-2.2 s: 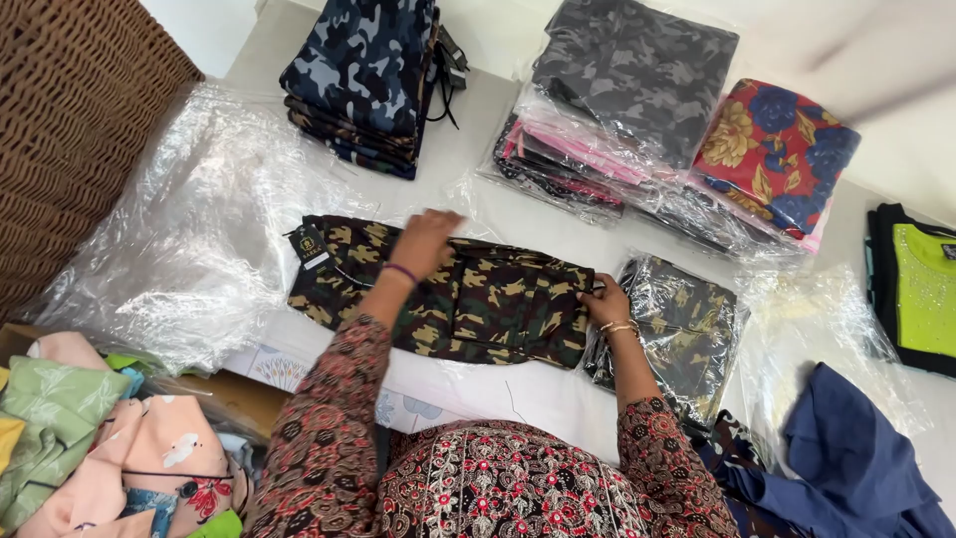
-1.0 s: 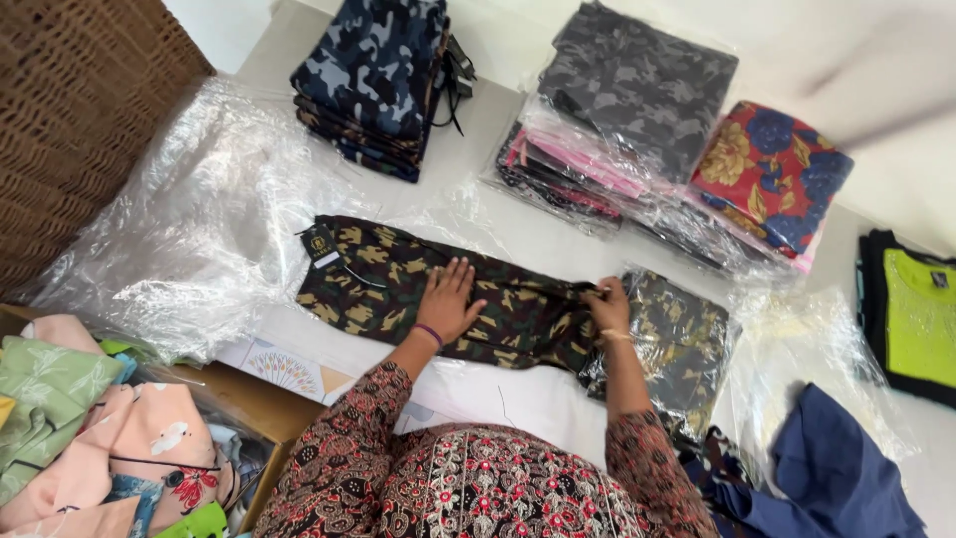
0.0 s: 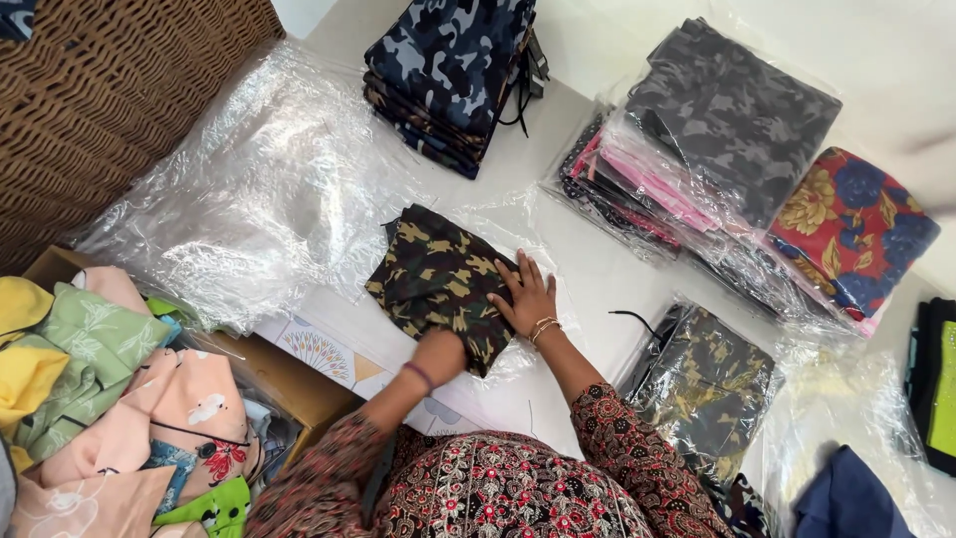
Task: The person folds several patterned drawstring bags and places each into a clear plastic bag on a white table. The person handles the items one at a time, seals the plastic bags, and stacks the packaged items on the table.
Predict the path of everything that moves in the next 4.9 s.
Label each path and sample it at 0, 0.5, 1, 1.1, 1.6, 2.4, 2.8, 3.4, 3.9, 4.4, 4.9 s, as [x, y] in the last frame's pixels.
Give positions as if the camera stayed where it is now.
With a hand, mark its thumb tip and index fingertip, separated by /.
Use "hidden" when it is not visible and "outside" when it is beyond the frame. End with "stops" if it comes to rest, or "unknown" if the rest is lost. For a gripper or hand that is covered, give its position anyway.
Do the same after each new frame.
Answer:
green camouflage drawstring bag: [445, 284] [448, 283] [462, 291] [462, 294] [489, 296] [511, 325] [641, 340] [607, 384] [603, 366] [572, 317] [550, 317]
clear plastic bag: [496, 242] [496, 242] [496, 242] [496, 242] [496, 242] [496, 242] [520, 302] [526, 275] [557, 290] [608, 322] [569, 316]
left hand: [460, 348]/[460, 345] [362, 290]/[375, 275] [431, 257]/[454, 231] [438, 247]/[455, 223] [434, 305]/[412, 293] [528, 416]/[540, 389] [528, 357]/[525, 348] [523, 328]/[537, 304] [533, 342]/[579, 307] [570, 392]/[607, 377] [515, 385]/[542, 364]
right hand: [487, 296]/[495, 260] [488, 293]/[498, 257] [498, 353]/[517, 340] [489, 353]/[497, 358] [554, 322]/[554, 312] [513, 357]/[524, 333] [629, 360]/[649, 349] [603, 409]/[614, 394] [594, 387]/[602, 375] [576, 354]/[574, 329] [536, 389]/[540, 366]

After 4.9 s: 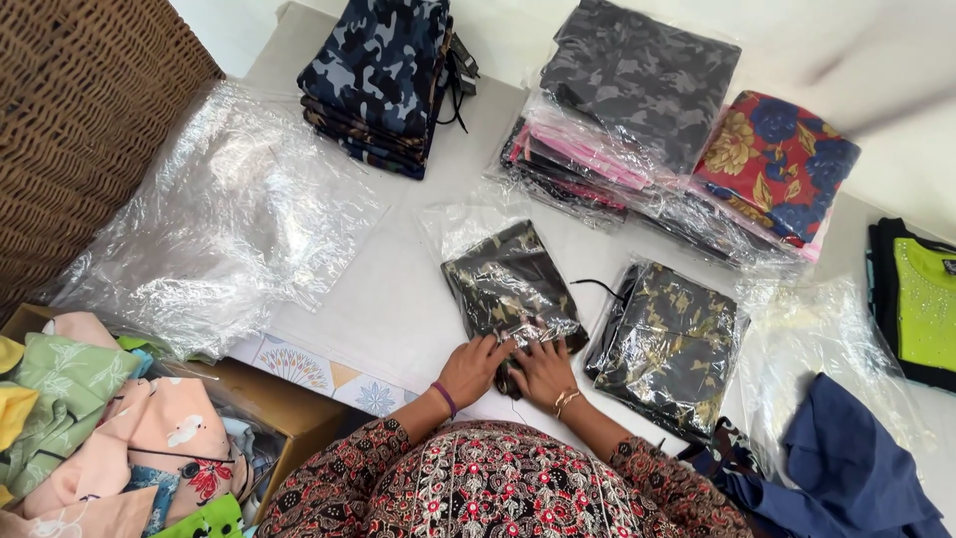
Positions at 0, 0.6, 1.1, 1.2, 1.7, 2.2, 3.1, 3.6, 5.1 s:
green camouflage drawstring bag: [514, 296] [496, 268] [495, 256] [499, 256] [503, 263] [532, 287] [497, 289] [488, 255] [487, 270]
clear plastic bag: [505, 273] [498, 267] [503, 259] [508, 259] [512, 264] [540, 286] [499, 284] [490, 260] [489, 271]
left hand: [489, 366]/[511, 340] [489, 370]/[508, 350] [500, 374]/[523, 351] [507, 372]/[530, 346] [483, 336]/[511, 300] [503, 278]/[506, 281] [452, 227]/[442, 210] [462, 342]/[476, 331] [420, 299]/[420, 293]
right hand: [512, 367]/[515, 346] [485, 339]/[476, 312] [509, 337]/[512, 300] [500, 341]/[501, 306] [539, 314]/[560, 278] [565, 341]/[593, 306] [527, 231]/[531, 221] [552, 317]/[545, 310] [515, 303]/[516, 286]

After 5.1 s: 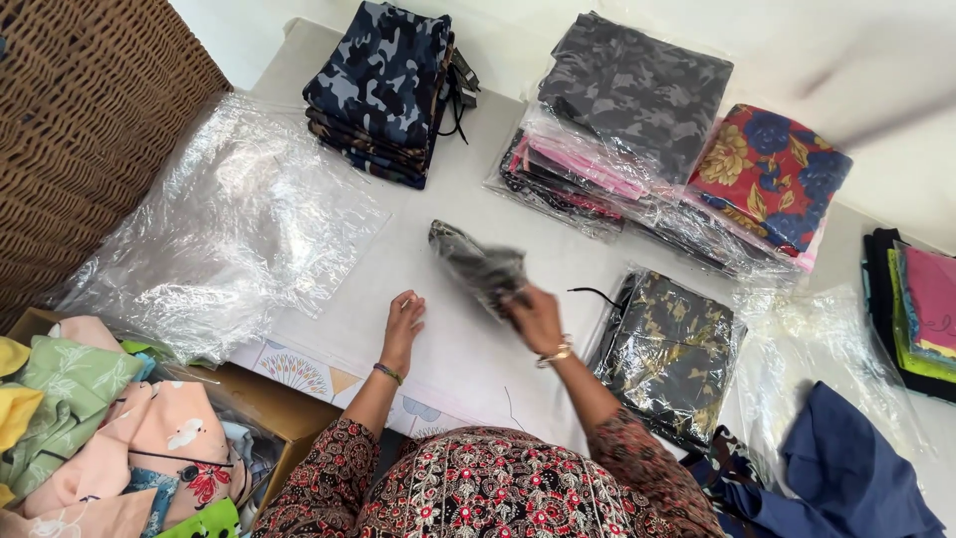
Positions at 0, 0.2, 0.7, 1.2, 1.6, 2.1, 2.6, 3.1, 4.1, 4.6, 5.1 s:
green camouflage drawstring bag: [481, 271] [517, 299] [689, 314] [678, 331] [673, 339] [674, 336] [660, 332] stops
clear plastic bag: [481, 271] [521, 297] [690, 309] [678, 331] [673, 339] [674, 336] [660, 332] stops
clear plastic bag: hidden hidden hidden hidden hidden hidden hidden [233, 248] [450, 268] stops
left hand: [412, 298]/[414, 293] [440, 298]/[445, 285] [642, 245]/[629, 225] [628, 382]/[619, 322] [622, 352]/[610, 328] [617, 349]/[617, 315] [548, 310]/[541, 280] [233, 302]/[221, 302] [334, 250]/[311, 233] [371, 111]/[370, 122] [371, 105]/[353, 117]
right hand: [506, 301]/[507, 285] [594, 293]/[589, 287] [704, 387]/[693, 381] [684, 401]/[669, 397] [731, 408]/[730, 409] [710, 402]/[715, 404] [718, 387]/[741, 381] [640, 366]/[649, 356] [433, 353]/[449, 316] [443, 340]/[463, 308] [445, 336]/[466, 305]

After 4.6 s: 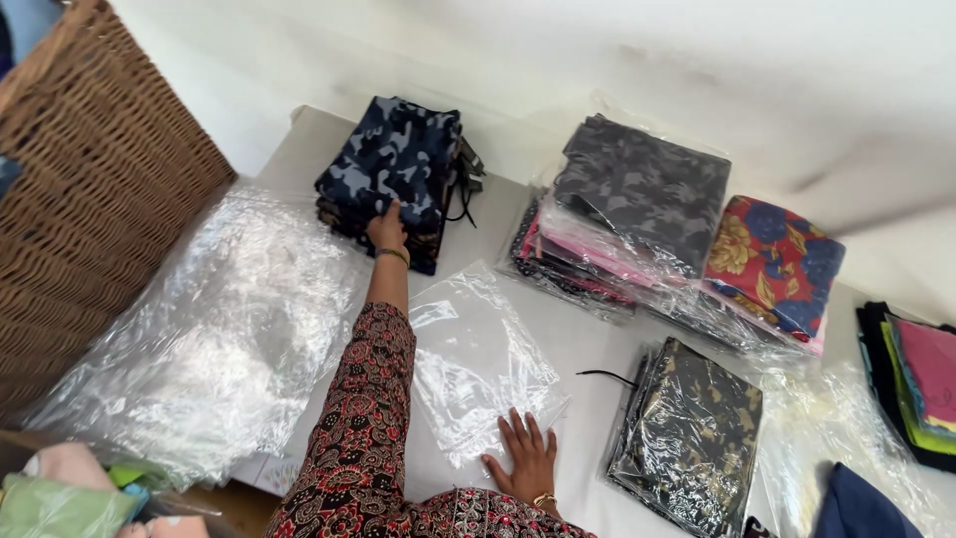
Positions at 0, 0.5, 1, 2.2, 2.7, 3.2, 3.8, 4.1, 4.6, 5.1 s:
blue camouflage drawstring bag: [391, 161] [401, 157] [398, 161] [484, 398] [481, 358] [478, 362] [501, 353] [613, 371] [591, 437] [560, 477]
clear plastic bag: [478, 363] [478, 363] [478, 363] [478, 363] [478, 363] [478, 363] [441, 362] [460, 357] [444, 363] [454, 359]
left hand: [397, 200]/[393, 208] [397, 195]/[378, 205] [405, 186]/[399, 200] [454, 355]/[473, 315] [471, 411]/[459, 373] [452, 403]/[423, 378] [494, 435]/[495, 414] [497, 449]/[492, 438] [500, 443]/[482, 437] [497, 419]/[494, 418]
right hand: [485, 455]/[503, 416] [487, 452]/[507, 414] [491, 454]/[508, 414] [528, 413]/[521, 387] [521, 383]/[539, 365] [510, 398]/[537, 357] [515, 379]/[523, 366] [626, 402]/[641, 386] [604, 471]/[615, 454] [595, 498]/[590, 475]

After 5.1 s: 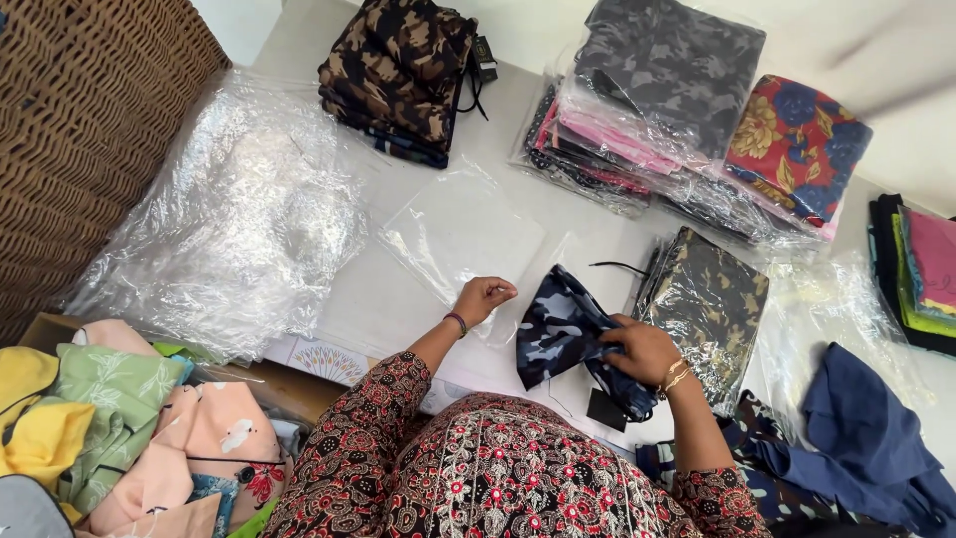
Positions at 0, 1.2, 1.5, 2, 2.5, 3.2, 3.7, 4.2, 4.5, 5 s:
blue camouflage drawstring bag: [577, 341] [573, 317] [553, 317] [522, 275] [527, 269] [530, 253] [531, 245] stops
clear plastic bag: [471, 247] [480, 251] [511, 263] [505, 254] [521, 258] [524, 255] [527, 260] [525, 252] [527, 250] [522, 257]
left hand: [515, 297]/[511, 298] [510, 302]/[513, 297] [539, 304]/[543, 297] [530, 323]/[538, 311] [528, 343]/[545, 320] [530, 348]/[550, 330] [476, 333]/[490, 274] [529, 347]/[531, 308] [527, 326]/[534, 309] [487, 352]/[517, 319]
right hand: [609, 359]/[604, 341] [587, 335]/[592, 319] [561, 327]/[562, 311] [544, 297]/[552, 280] [516, 335]/[513, 296] [518, 301]/[520, 266] [560, 345]/[574, 315] [554, 346]/[556, 343] [558, 315]/[556, 313] [597, 337]/[596, 326]

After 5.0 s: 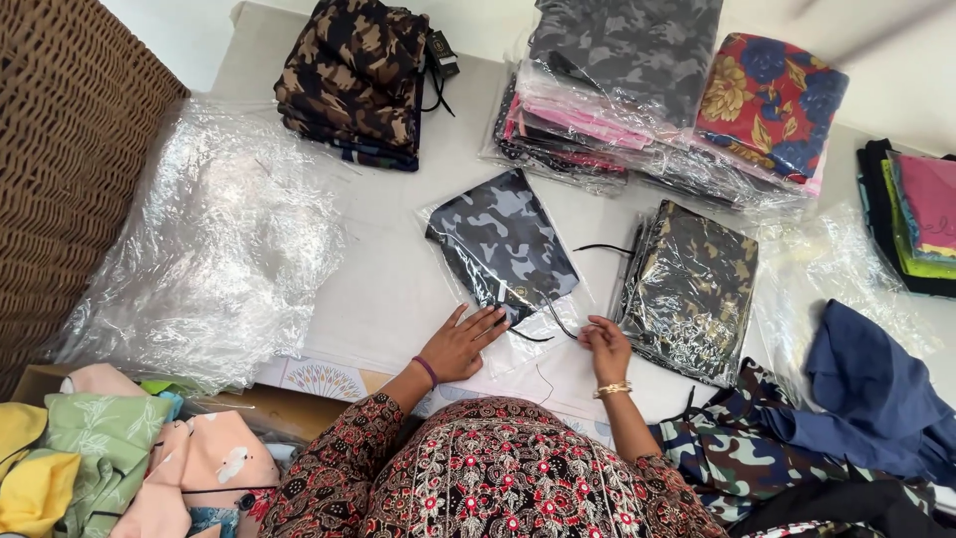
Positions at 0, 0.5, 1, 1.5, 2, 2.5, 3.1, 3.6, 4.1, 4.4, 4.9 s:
blue camouflage drawstring bag: [502, 248] [490, 252] [487, 258] [488, 256] [506, 242] [480, 275] [474, 277] [474, 277] [474, 277] [474, 277] [484, 291]
clear plastic bag: [503, 257] [491, 264] [488, 261] [488, 257] [506, 241] [480, 278] [474, 279] [474, 279] [474, 279] [474, 279] [484, 294]
left hand: [480, 356]/[505, 320] [446, 350]/[469, 331] [446, 334]/[448, 334] [483, 338]/[499, 317] [505, 273]/[515, 237] [416, 280]/[403, 258] [465, 280]/[453, 246] [464, 285]/[450, 248] [457, 262]/[444, 230] [453, 262]/[440, 229] [432, 287]/[421, 295]
right hand: [592, 328]/[590, 316] [579, 323]/[551, 310] [559, 301]/[556, 305] [547, 294]/[556, 296] [604, 272]/[606, 261] [572, 298]/[577, 286] [496, 301]/[513, 262] [476, 307]/[491, 264] [486, 263]/[499, 232] [494, 258]/[505, 224] [539, 308]/[544, 293]

